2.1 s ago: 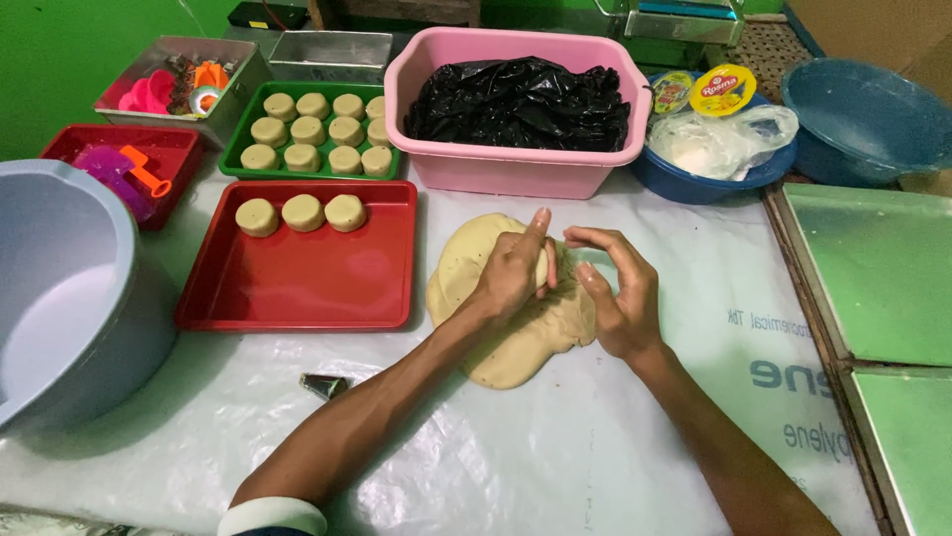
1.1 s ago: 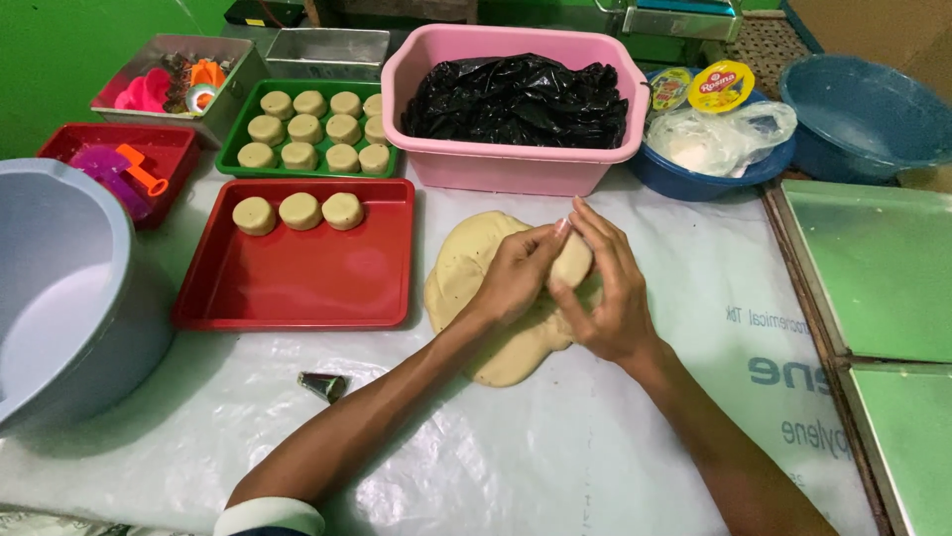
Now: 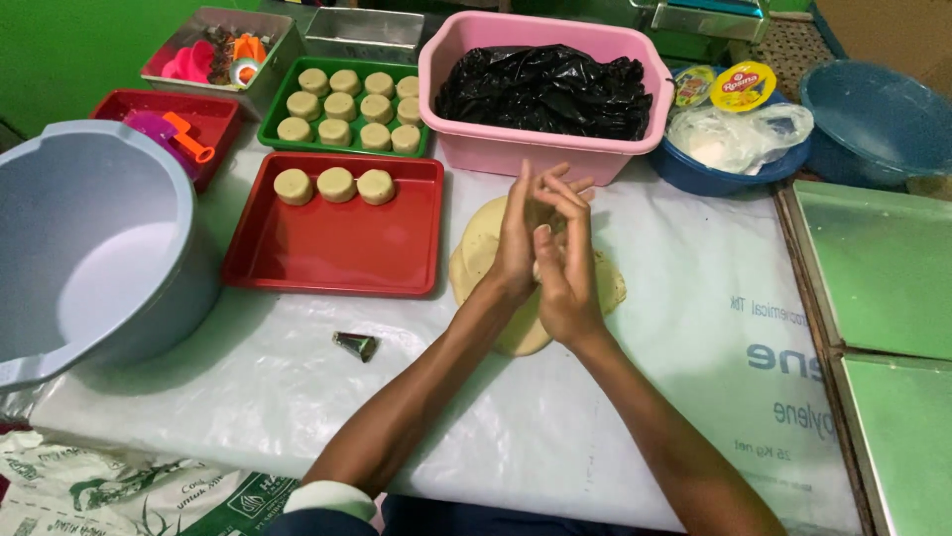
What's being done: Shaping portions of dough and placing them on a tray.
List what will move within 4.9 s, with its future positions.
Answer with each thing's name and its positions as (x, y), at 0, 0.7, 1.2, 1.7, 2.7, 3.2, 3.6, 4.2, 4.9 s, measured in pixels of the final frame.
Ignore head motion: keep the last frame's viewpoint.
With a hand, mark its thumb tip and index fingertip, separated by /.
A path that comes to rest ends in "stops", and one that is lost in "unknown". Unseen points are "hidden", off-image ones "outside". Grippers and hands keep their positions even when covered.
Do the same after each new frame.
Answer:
round dough portion: (547, 235) (538, 254) (521, 262) (517, 279) (578, 284) (589, 289) (598, 292) (597, 286) (583, 280)
left hand: (523, 164)/(569, 163) (528, 207)/(542, 182) (476, 183)/(519, 161) (458, 197)/(494, 162) (553, 265)/(545, 168) (498, 211)/(492, 134) (599, 344)/(600, 210) (608, 305)/(574, 195) (603, 295)/(570, 194)
right hand: (540, 227)/(533, 193) (550, 237)/(540, 205) (510, 258)/(517, 220) (522, 262)/(522, 214) (600, 278)/(606, 178) (530, 293)/(518, 209) (611, 267)/(617, 191) (656, 249)/(630, 167) (602, 257)/(607, 183)

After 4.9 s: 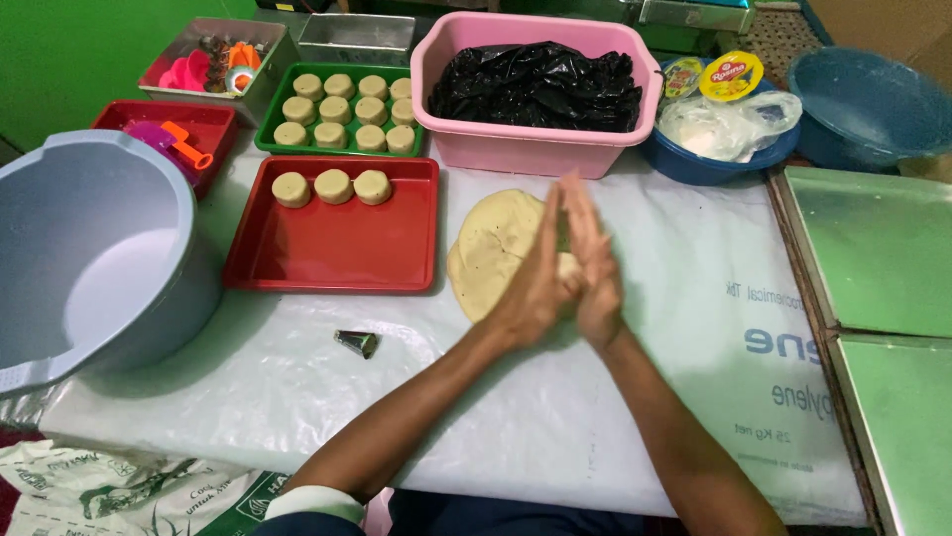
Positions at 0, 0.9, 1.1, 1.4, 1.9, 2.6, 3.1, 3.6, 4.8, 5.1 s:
round dough portion: (567, 268) (591, 281) (573, 271) (548, 258) hidden hidden (593, 267) (542, 234) (553, 246) (560, 252)
left hand: (588, 283)/(553, 187) (619, 363)/(595, 219) (571, 250)/(533, 176) (571, 253)/(520, 178) (514, 238)/(496, 158) (521, 232)/(508, 156) (604, 285)/(585, 215) (559, 228)/(528, 177) (557, 252)/(532, 182) (551, 241)/(532, 195)
right hand: (582, 244)/(583, 173) (644, 220)/(590, 174) (576, 231)/(523, 214) (567, 234)/(559, 180) (546, 249)/(513, 219) (548, 251)/(533, 210) (684, 213)/(640, 149) (523, 261)/(541, 192) (533, 270)/(537, 207) (530, 272)/(532, 236)

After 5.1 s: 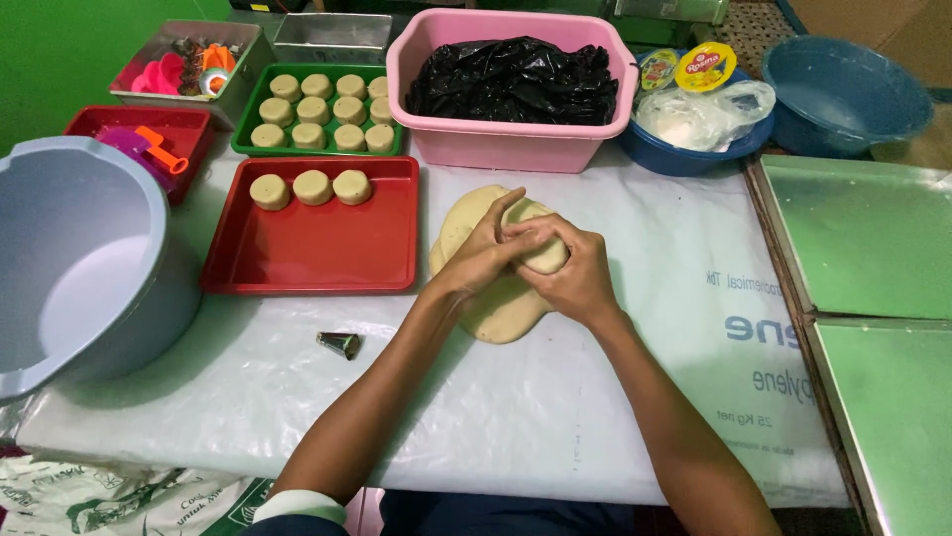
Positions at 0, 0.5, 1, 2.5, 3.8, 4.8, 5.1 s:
round dough portion: (543, 247) (540, 254) (541, 244) (550, 246) (527, 223) (549, 248) (537, 251)
left hand: (534, 237)/(515, 190) (541, 238)/(511, 174) (547, 256)/(515, 174) (544, 239)/(520, 186) (526, 210)/(535, 215) (540, 231)/(532, 208) (542, 242)/(526, 192)
right hand: (513, 268)/(514, 232) (509, 269)/(509, 219) (514, 259)/(521, 224) (520, 253)/(525, 231) (514, 250)/(531, 185) (519, 248)/(533, 230) (510, 260)/(520, 217)

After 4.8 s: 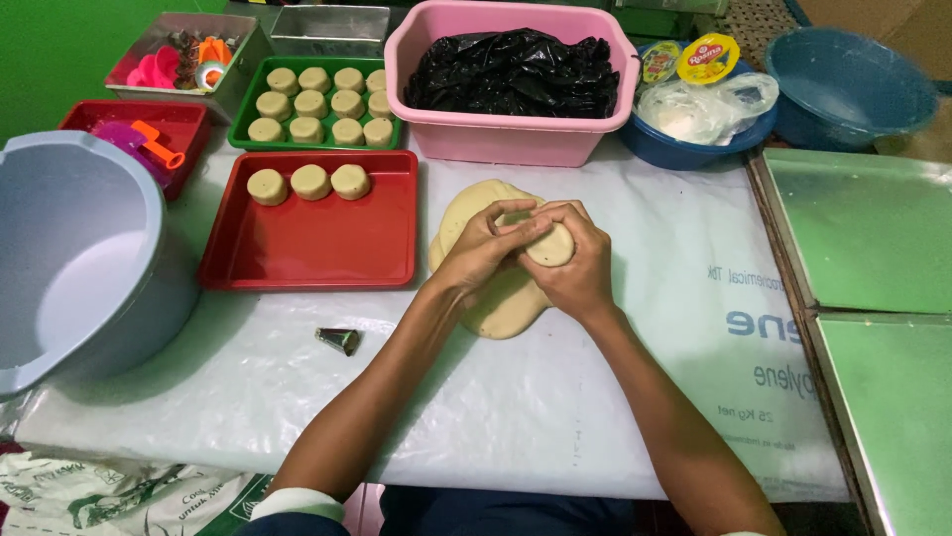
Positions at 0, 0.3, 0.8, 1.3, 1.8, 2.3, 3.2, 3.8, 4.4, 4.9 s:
round dough portion: (549, 244) (537, 247) (541, 245) (539, 244) (535, 246) (540, 246) (519, 233) stops
left hand: (540, 227)/(532, 203) (542, 238)/(525, 187) (547, 257)/(529, 182) (538, 246)/(524, 188) (541, 237)/(533, 197) (546, 262)/(529, 184) (553, 247)/(543, 199) (540, 263)/(528, 196) (543, 262)/(528, 200) (536, 257)/(524, 192)
right hand: (519, 244)/(533, 225) (509, 256)/(520, 213) (510, 255)/(523, 229) (505, 255)/(510, 226) (504, 261)/(510, 229) (508, 255)/(510, 228) (510, 248)/(505, 219) (513, 255)/(500, 229) (510, 254)/(495, 224) (507, 251)/(499, 218)

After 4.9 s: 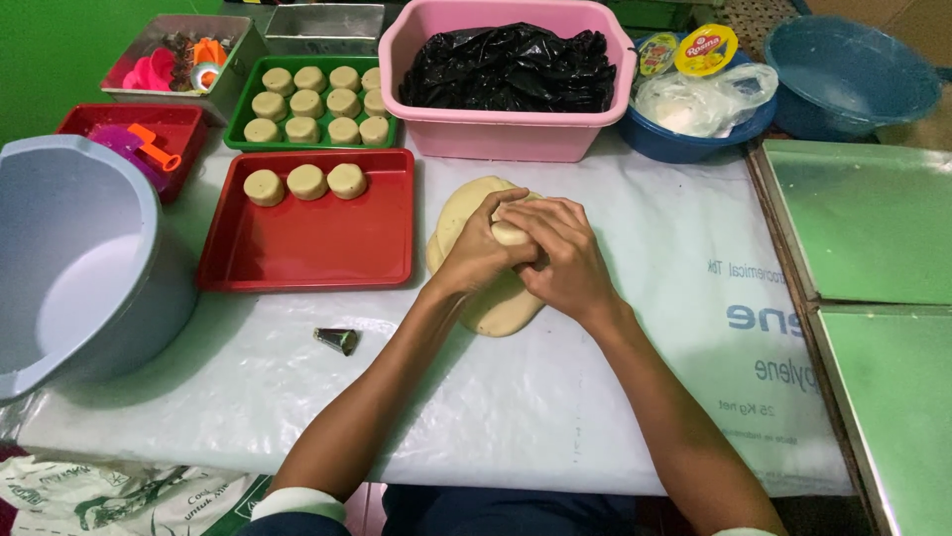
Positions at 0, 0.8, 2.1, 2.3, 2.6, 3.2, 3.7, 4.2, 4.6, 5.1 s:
round dough portion: (513, 231) (502, 243) (540, 243) (538, 243) (541, 246) (545, 220) (435, 184) (360, 188) (373, 184) (372, 180)
left hand: (536, 253)/(523, 188) (509, 184)/(522, 175) (544, 242)/(523, 180) (548, 241)/(524, 174) (548, 262)/(535, 183) (532, 211)/(515, 178) (517, 249)/(516, 235) (513, 244)/(515, 237) (508, 241)/(514, 237) (487, 202)/(506, 198)
right hand: (506, 248)/(498, 214) (492, 264)/(498, 217) (506, 248)/(512, 221) (506, 246)/(516, 198) (510, 246)/(514, 232) (530, 238)/(528, 197) (445, 224)/(423, 162) (368, 204)/(361, 172) (371, 196)/(373, 157) (523, 162)/(525, 158)

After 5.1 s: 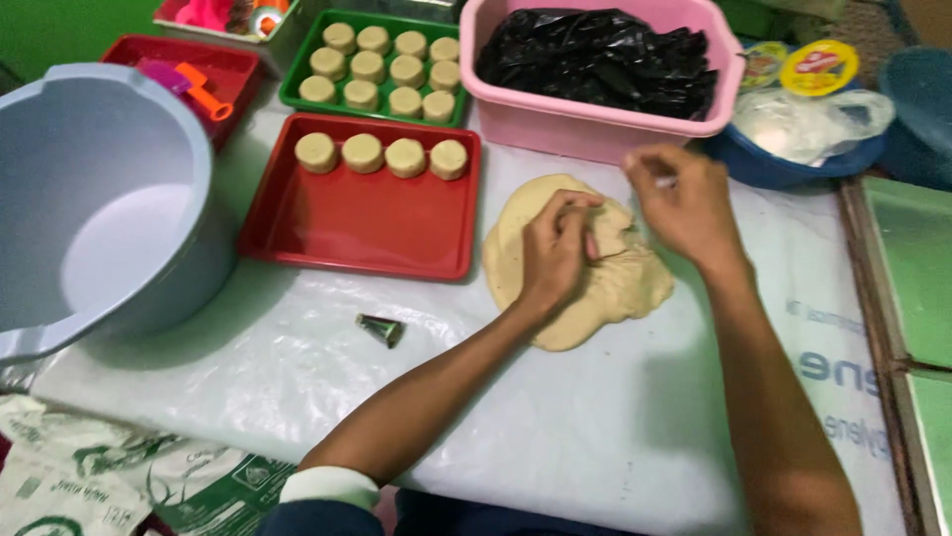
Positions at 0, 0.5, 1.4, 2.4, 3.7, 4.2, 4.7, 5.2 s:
rough lump of dough: hidden (623, 226) (631, 221) (654, 215) (662, 223) (685, 217) (679, 205) (611, 219)
left hand: (582, 203)/(603, 201) (601, 217)/(612, 214) (648, 238)/(630, 198) (648, 233)/(632, 195) (646, 222)/(633, 207) (647, 224)/(635, 209) (604, 196)/(611, 183) (634, 222)/(638, 194)
right hand: (627, 166)/(629, 162) (609, 251)/(616, 194) (619, 225)/(613, 211) (647, 207)/(648, 199) (646, 244)/(650, 226) (655, 232)/(662, 218) (706, 195)/(682, 172) (609, 245)/(624, 185)

